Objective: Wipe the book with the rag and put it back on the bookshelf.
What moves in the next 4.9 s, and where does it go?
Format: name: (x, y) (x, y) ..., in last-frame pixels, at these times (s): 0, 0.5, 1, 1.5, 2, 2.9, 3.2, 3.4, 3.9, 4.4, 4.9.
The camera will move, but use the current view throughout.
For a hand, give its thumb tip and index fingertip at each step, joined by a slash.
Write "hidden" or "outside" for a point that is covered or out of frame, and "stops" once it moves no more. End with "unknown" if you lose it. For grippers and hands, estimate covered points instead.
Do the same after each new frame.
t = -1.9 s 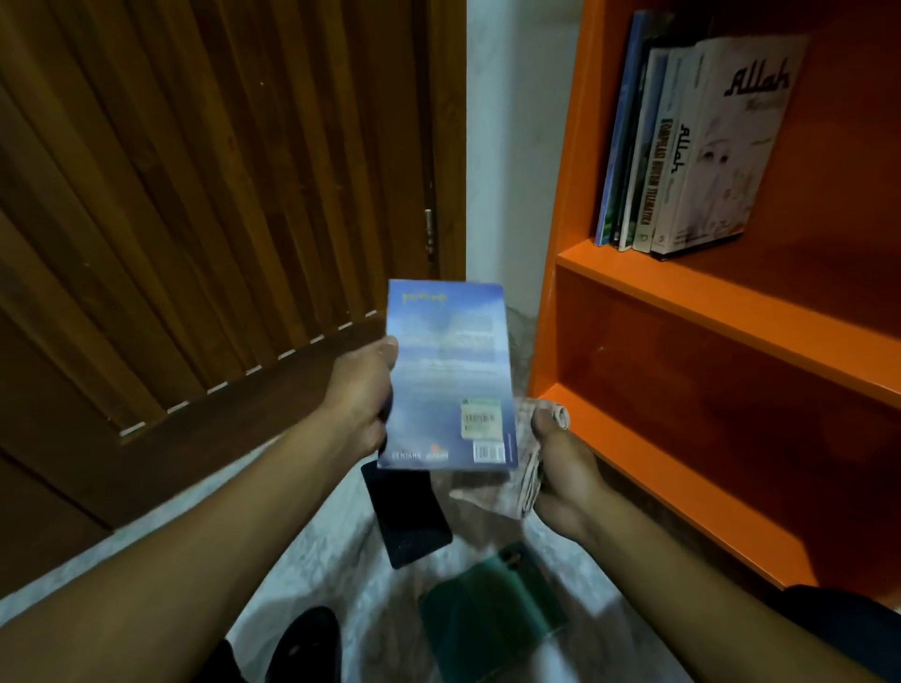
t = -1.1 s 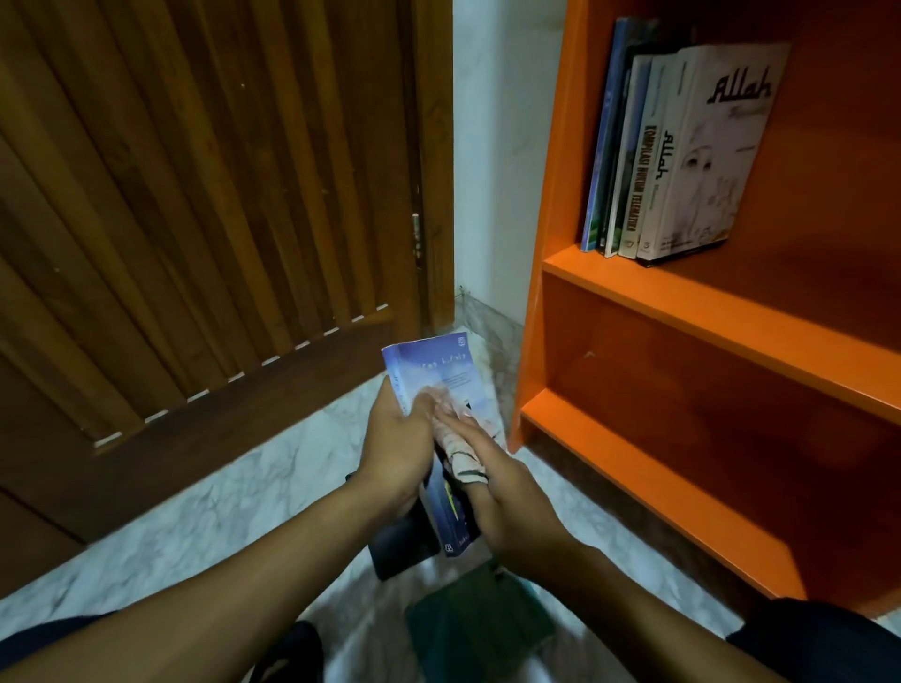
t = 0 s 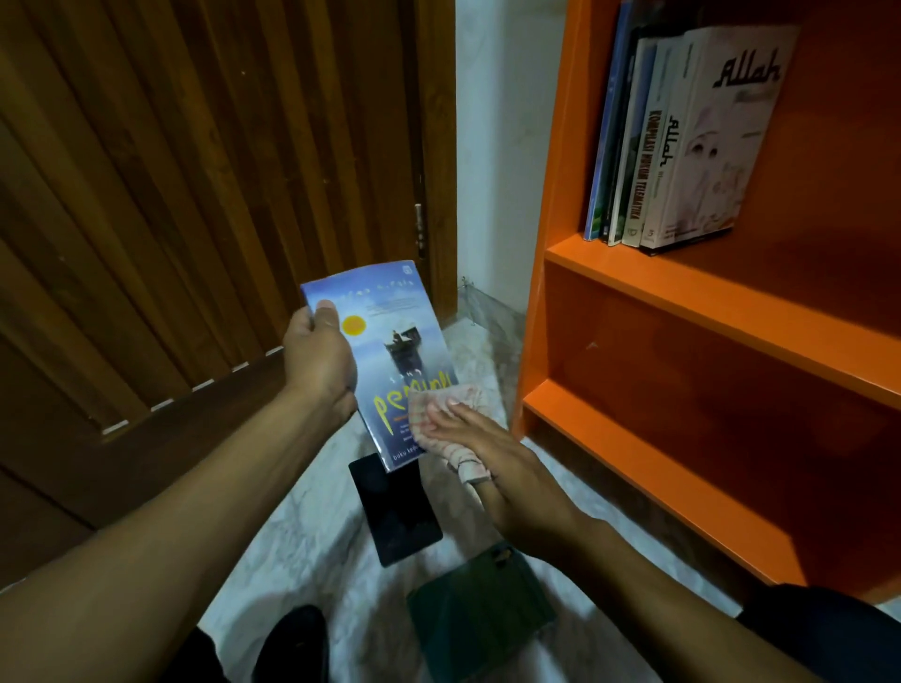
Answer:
blue paperback book (Sang Pemimpi): (386, 360) (468, 469) (458, 410) (397, 361) (481, 347) (748, 110) (747, 146) (745, 148) (732, 161) stops
white checkered rag: (448, 425) (527, 367) (472, 403) (445, 467) (531, 436) (807, 200) (842, 222) (852, 234) (751, 280) (552, 408) (533, 416)
left hand: (323, 298)/(342, 308) (465, 371)/(474, 373) (427, 349)/(445, 348) (335, 295)/(353, 297) (432, 310)/(447, 285) (676, 186)/(673, 182) (670, 216)/(667, 200) (675, 220)/(661, 196) (637, 246)/(631, 243) (465, 503)/(457, 490) (442, 618)/(431, 581)
right hand: (462, 452)/(424, 422) (514, 374)/(506, 334) (464, 430)/(440, 377) (456, 455)/(441, 461) (510, 376)/(512, 378) (850, 106)/(866, 111) (887, 132)/(876, 172) (891, 149)/(882, 210) (778, 204)/(779, 207) (552, 360)/(555, 356) (524, 370)/(530, 365)

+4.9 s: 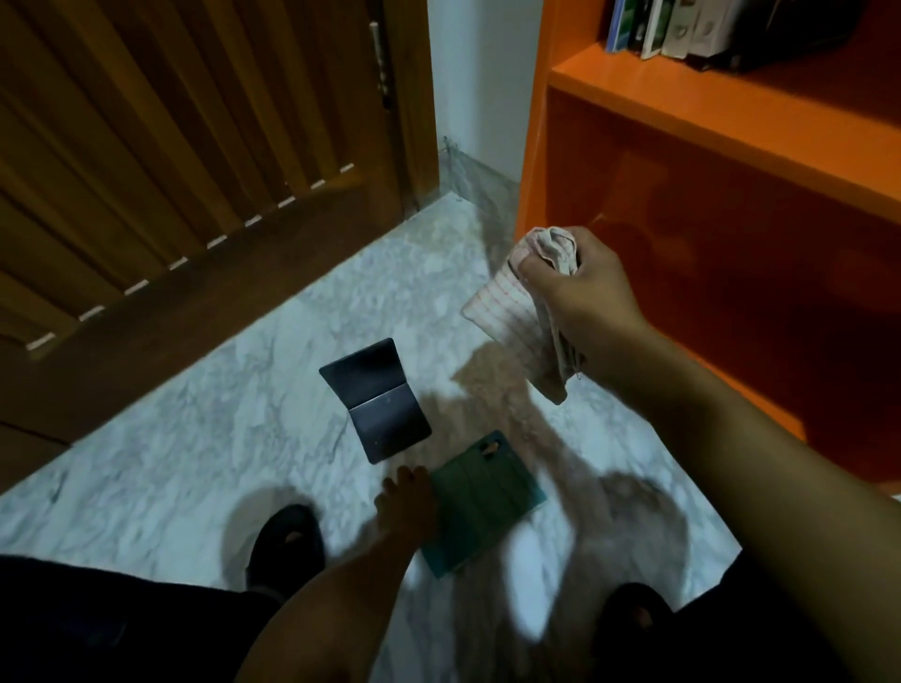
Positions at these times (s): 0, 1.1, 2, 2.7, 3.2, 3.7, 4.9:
teal paperback book (Arbitrase Online): (476, 503) (488, 265) (466, 307) (383, 236) (474, 361) (406, 239) (428, 244)
white checkered rag: (528, 310) (561, 303) (628, 188) (426, 361) (557, 218) (412, 319) (493, 299)
left hand: (434, 508)/(422, 474) (412, 256)/(425, 262) (407, 222)/(430, 236) (309, 182)/(336, 196) (454, 268)/(468, 288) (331, 207)/(354, 205) (464, 230)/(390, 155)
right hand: (518, 248)/(525, 241) (562, 261)/(532, 268) (660, 143)/(592, 155) (440, 358)/(422, 369) (511, 228)/(505, 159) (413, 358)/(368, 323) (460, 307)/(474, 260)

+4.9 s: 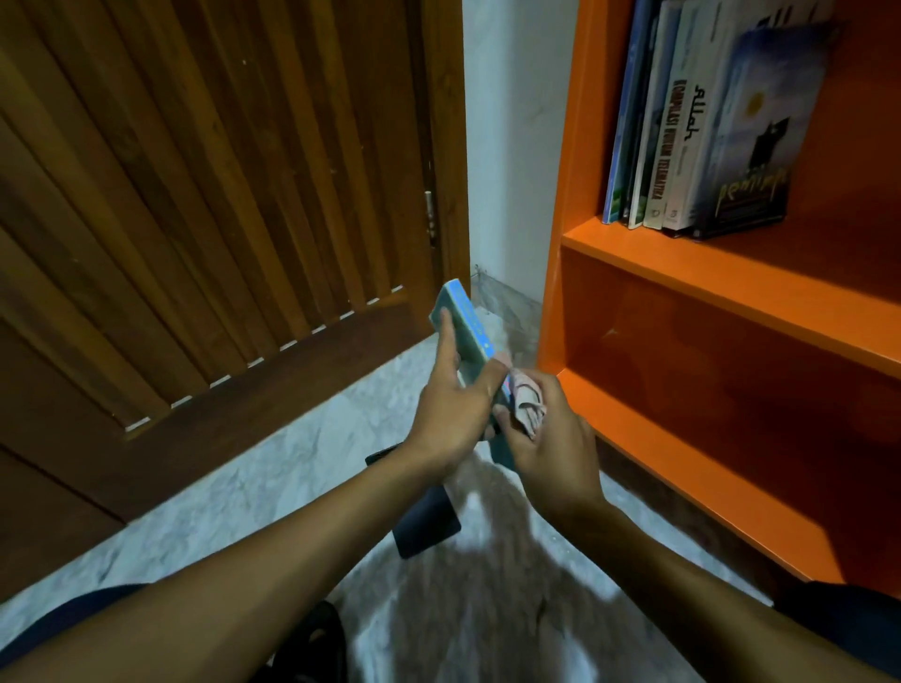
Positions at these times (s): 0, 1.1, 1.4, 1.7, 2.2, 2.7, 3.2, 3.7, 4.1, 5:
teal paperback book (Arbitrase Online): (476, 359) (503, 415) (428, 354) (411, 341) (511, 443) (437, 347) (469, 358) (521, 306) (687, 152) (807, 122)
white checkered rag: (525, 401) (556, 339) (473, 408) (482, 459) (569, 345) (454, 441) (525, 456) (567, 395) (750, 254) outside
left hand: (504, 351)/(452, 299) (469, 338)/(488, 320) (380, 316)/(397, 309) (356, 294)/(371, 290) (494, 369)/(516, 362) (380, 319)/(399, 307) (421, 299)/(440, 283) (452, 313)/(464, 294) (593, 201)/(596, 197) (723, 187)/(699, 162)
right hand: (499, 407)/(511, 372) (534, 357)/(526, 313) (485, 425)/(450, 409) (486, 409)/(467, 429) (555, 346)/(548, 306) (462, 453)/(436, 430) (506, 394)/(517, 374) (558, 331)/(562, 337) (799, 152)/(832, 143) outside

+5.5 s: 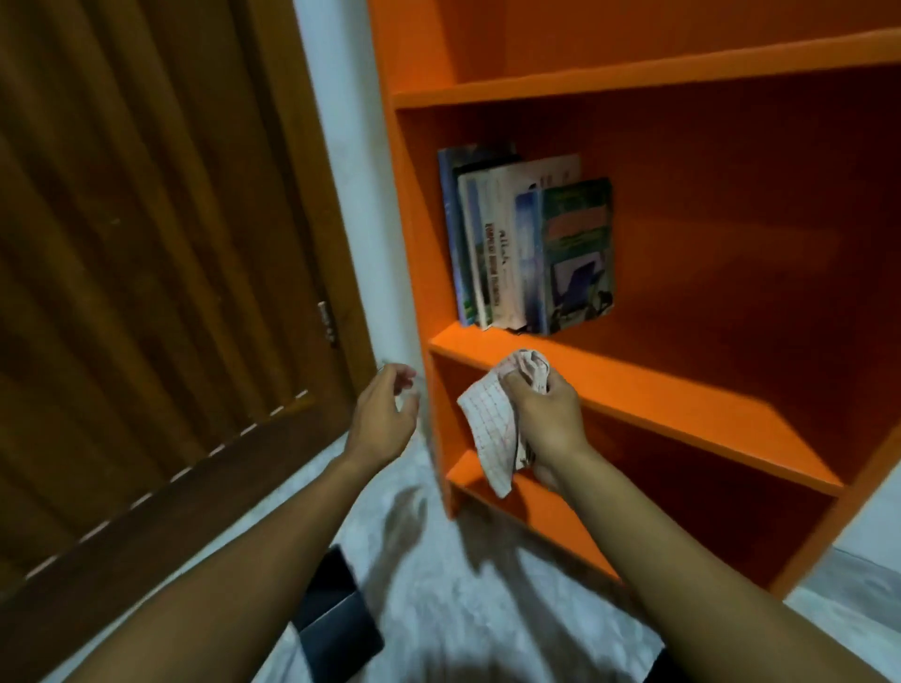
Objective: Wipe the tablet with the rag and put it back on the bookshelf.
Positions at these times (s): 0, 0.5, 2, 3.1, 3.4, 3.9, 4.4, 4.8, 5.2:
black L-shaped folding tablet: (335, 617) (335, 617) (392, 535) (330, 475) (366, 504) (361, 483) (351, 485) (359, 468) (302, 482)
white checkered rag: (498, 418) (390, 486) (404, 449) (338, 512) (411, 428) (317, 513) (421, 448) (337, 510) (355, 530)
left hand: (416, 389)/(413, 375) (274, 588)/(267, 561) (333, 457)/(347, 474) (276, 431)/(297, 439) (306, 439)/(329, 445) (291, 436)/(307, 442) (295, 428)/(314, 428) (300, 424)/(318, 423) (264, 432)/(280, 429)
right hand: (504, 373)/(503, 371) (398, 472)/(384, 472) (387, 445)/(409, 396) (347, 473)/(340, 457) (385, 414)/(391, 408) (330, 541)/(298, 492) (422, 437)/(438, 403) (339, 473)/(327, 466) (368, 489)/(365, 495)

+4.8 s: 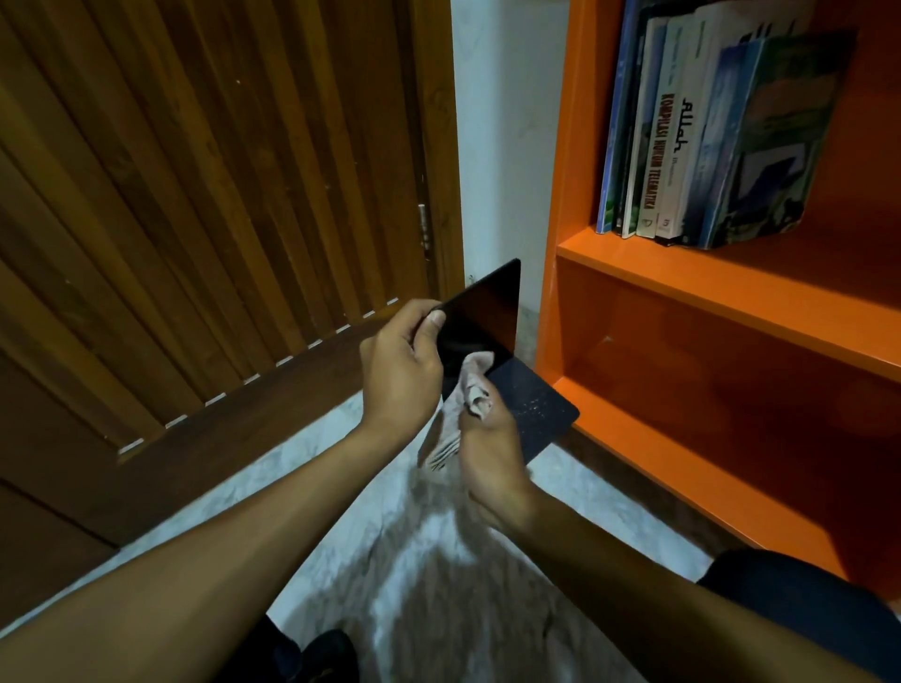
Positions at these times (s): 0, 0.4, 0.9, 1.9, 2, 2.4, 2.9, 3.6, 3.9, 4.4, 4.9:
black L-shaped folding tablet: (500, 363) (433, 372) (468, 381) (431, 382) (428, 382) (463, 408) (467, 388) (465, 357) (486, 419) (465, 394) (425, 377)
white checkered rag: (458, 408) (468, 432) (516, 410) (432, 544) (468, 520) (515, 481) (517, 454) (523, 423) (544, 380) (470, 408) (464, 471)
left hand: (433, 311)/(450, 313) (391, 318)/(405, 318) (426, 318)/(441, 317) (371, 313)/(389, 311) (365, 312)/(383, 310) (384, 324)/(407, 312) (447, 308)/(380, 284) (407, 320)/(421, 291) (464, 362)/(484, 342) (408, 339)/(432, 329) (348, 312)/(368, 304)
right hand: (463, 371)/(447, 364) (486, 393)/(478, 400) (496, 431)/(501, 378) (439, 535)/(419, 544) (470, 494)/(462, 504) (510, 432)/(487, 434) (516, 412)/(494, 406) (527, 396)/(532, 374) (515, 381)/(534, 338) (471, 445)/(434, 402) (468, 498)/(434, 497)

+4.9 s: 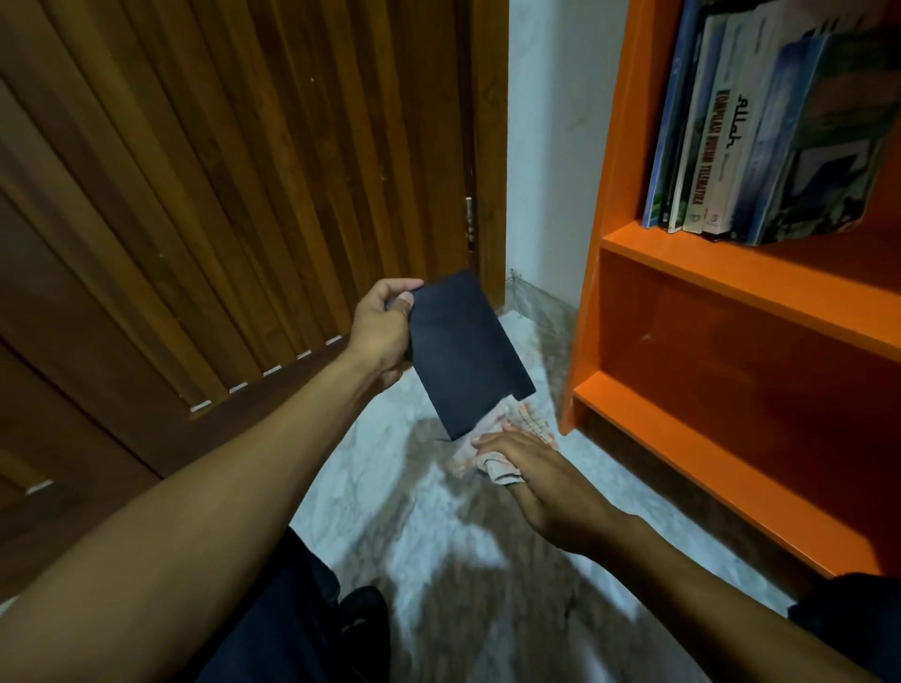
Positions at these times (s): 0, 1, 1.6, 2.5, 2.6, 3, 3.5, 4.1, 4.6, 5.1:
black L-shaped folding tablet: (469, 353) (513, 389) (511, 401) (491, 374) (485, 381) (488, 390) (482, 378) (515, 401) (548, 390) (710, 268)
white checkered rag: (501, 439) (577, 410) (585, 386) (535, 426) (558, 413) (543, 393) (515, 502) (543, 577) (564, 601) hidden
left hand: (403, 291)/(422, 284) (494, 381)/(511, 362) (480, 364)/(498, 348) (450, 336)/(470, 325) (448, 338)/(467, 330) (455, 351)/(475, 336) (451, 326)/(472, 322) (497, 346)/(517, 344) (538, 354)/(561, 359) (647, 322)/(690, 328)
right hand: (504, 465)/(473, 460) (571, 369)/(561, 364) (587, 369)/(581, 351) (555, 437)/(515, 423) (576, 400)/(549, 386) (555, 439)/(516, 383) (513, 503)/(517, 514) (511, 581)/(534, 587) (647, 397)/(651, 413) (728, 165)/(755, 189)

